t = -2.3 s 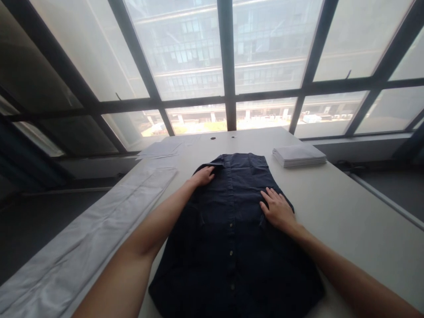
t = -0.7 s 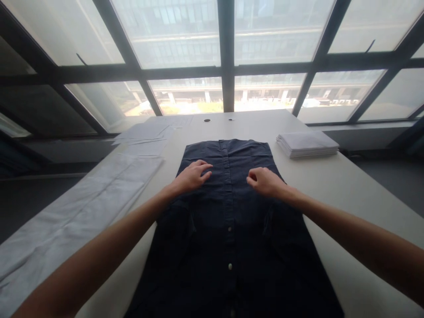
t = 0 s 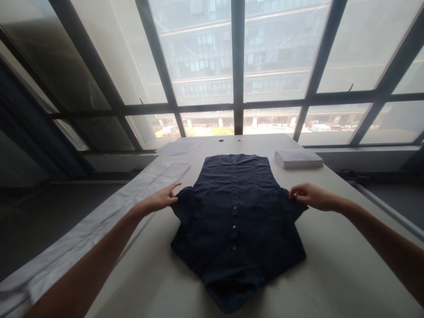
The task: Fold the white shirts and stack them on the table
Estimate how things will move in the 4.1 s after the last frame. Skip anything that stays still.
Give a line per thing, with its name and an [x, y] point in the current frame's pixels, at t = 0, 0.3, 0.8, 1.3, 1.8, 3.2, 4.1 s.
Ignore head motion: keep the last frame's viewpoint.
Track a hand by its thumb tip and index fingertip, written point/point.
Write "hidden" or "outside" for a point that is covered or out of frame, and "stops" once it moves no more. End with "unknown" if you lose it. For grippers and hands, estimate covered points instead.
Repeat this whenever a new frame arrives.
navy button-up shirt: [235, 214] [235, 213] [235, 214] [244, 214] [244, 214] [245, 217] [246, 223]
left hand: [179, 200]/[182, 186] [159, 212]/[163, 199] [217, 224]/[220, 208] [236, 228]/[237, 211] unknown

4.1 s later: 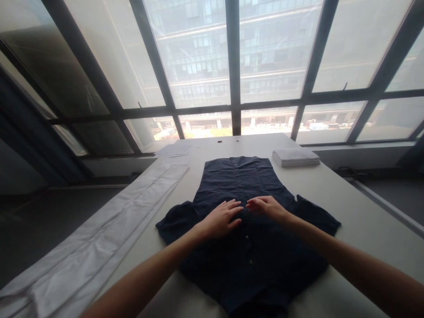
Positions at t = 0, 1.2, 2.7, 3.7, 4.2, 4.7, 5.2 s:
navy button-up shirt: [245, 221] [243, 205] [243, 204] [236, 200] [238, 201] [245, 213] [242, 210]
left hand: [241, 223]/[246, 209] [249, 218]/[251, 199] [249, 221]/[250, 201] [248, 216]/[248, 200] [248, 215]/[248, 199] unknown
right hand: [252, 199]/[246, 204] [249, 148]/[241, 150] [239, 152]/[232, 158] [212, 152]/[208, 151] [227, 152]/[220, 153] [228, 154]/[224, 153] [250, 162]/[240, 167]

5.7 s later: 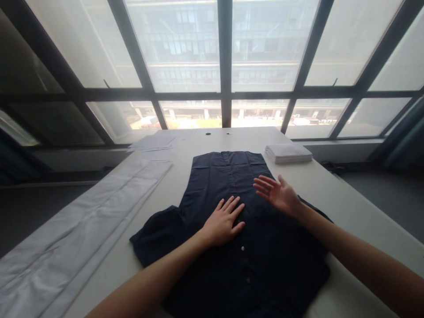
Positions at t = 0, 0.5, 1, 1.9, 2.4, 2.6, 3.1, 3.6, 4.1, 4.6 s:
left hand: [245, 225]/[246, 205] [220, 207]/[217, 191] [196, 215]/[190, 200] [208, 227]/[206, 207] stops
right hand: [278, 174]/[264, 176] [286, 198]/[280, 193] [272, 211]/[269, 199] [307, 206]/[309, 207] [314, 203]/[308, 195] [307, 203]/[297, 195] [284, 212]/[279, 198] [275, 216]/[272, 199] [267, 219]/[264, 200] [270, 217]/[268, 199]

